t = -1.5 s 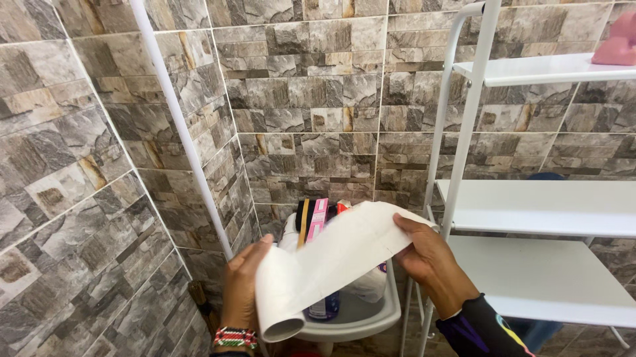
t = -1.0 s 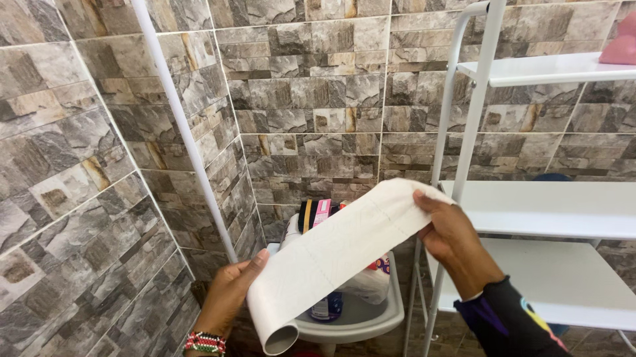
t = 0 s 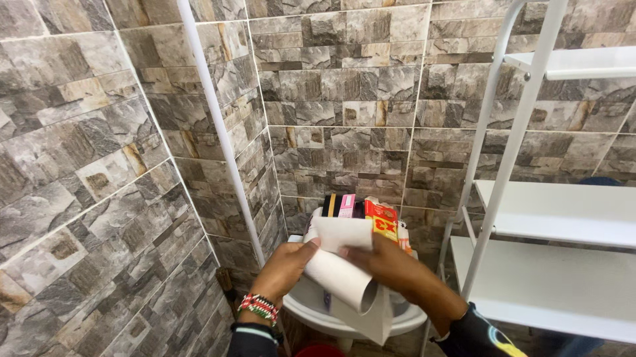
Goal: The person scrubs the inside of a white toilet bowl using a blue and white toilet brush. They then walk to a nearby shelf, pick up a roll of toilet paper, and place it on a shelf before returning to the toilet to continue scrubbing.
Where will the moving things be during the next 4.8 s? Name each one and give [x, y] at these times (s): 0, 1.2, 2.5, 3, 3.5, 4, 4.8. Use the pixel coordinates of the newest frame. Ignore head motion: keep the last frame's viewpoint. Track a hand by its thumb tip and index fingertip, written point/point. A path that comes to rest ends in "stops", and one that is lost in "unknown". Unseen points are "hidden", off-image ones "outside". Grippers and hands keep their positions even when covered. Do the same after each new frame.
nearly empty toilet paper roll: [340, 280] [361, 257] [366, 306] [357, 279] [343, 225] [324, 233] [280, 249]
length of white toilet paper: [348, 238] [363, 263] [379, 249] [398, 209] [343, 230] [379, 237] [357, 162]
left hand: [313, 240]/[322, 262] [329, 226]/[342, 229] [344, 244]/[354, 257] [330, 231]/[342, 247] [324, 236]/[324, 224] [341, 239]/[354, 244] [257, 220]/[262, 222]
right hand: [340, 251]/[338, 247] [371, 246]/[356, 230] [409, 208]/[397, 205] [412, 191]/[403, 188] [400, 210]/[383, 224] [385, 223]/[378, 224] [365, 163]/[364, 148]

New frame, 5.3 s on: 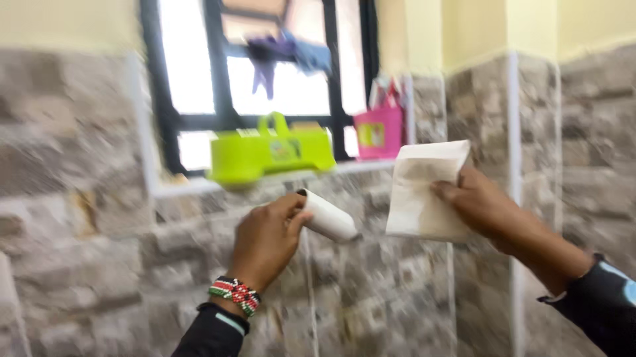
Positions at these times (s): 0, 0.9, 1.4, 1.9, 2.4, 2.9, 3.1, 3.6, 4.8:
nearly empty toilet paper roll: [327, 215] [251, 97] [246, 98] hidden hidden hidden hidden hidden hidden
length of white toilet paper: [427, 190] [359, 110] [453, 170] outside hidden hidden hidden hidden hidden
left hand: [308, 212]/[304, 202] [253, 112]/[253, 118] [387, 187]/[388, 180] outside outside unknown
right hand: [435, 186]/[427, 189] [371, 103]/[360, 95] [466, 165]/[464, 163] outside unknown

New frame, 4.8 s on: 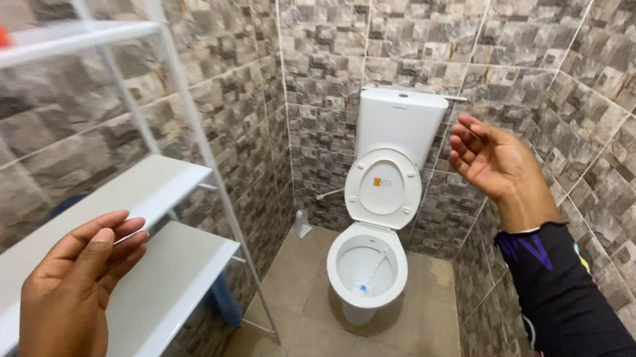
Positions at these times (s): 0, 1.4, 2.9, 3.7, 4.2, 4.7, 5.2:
blue and white toilet brush: [374, 273] [374, 273] [362, 268] [356, 259] [358, 259] [348, 252] [374, 275]
left hand: [103, 234]/[120, 222] [301, 116]/[307, 121] [316, 224]/[323, 229] [320, 223]/[328, 230] [321, 228]/[328, 234] [323, 224]/[330, 228] [325, 233]/[332, 237]
right hand: [476, 127]/[464, 119] [491, 124]/[484, 127] [370, 262]/[370, 259] [362, 255]/[364, 255] [364, 264]/[364, 260] [359, 247]/[359, 246] [379, 266]/[376, 266]

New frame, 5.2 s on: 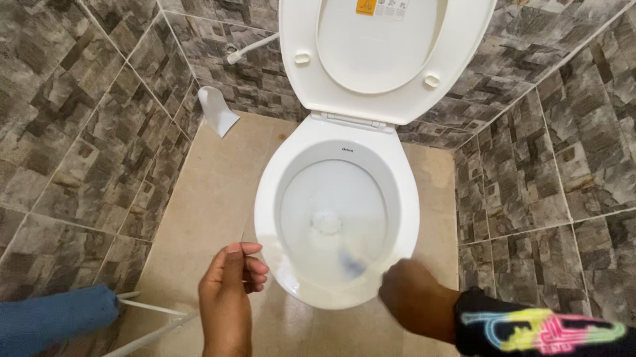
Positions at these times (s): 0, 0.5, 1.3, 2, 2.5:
blue and white toilet brush: [366, 268] [356, 225] [319, 198] [345, 181] [360, 182]
left hand: [232, 247]/[259, 252] [198, 251]/[225, 257] [176, 200]/[203, 211] [205, 196]/[231, 208] [216, 202]/[241, 214]
right hand: [387, 294]/[378, 286] [400, 243]/[383, 224] [394, 244]/[377, 223] [399, 209]/[388, 197] [411, 210]/[393, 197]

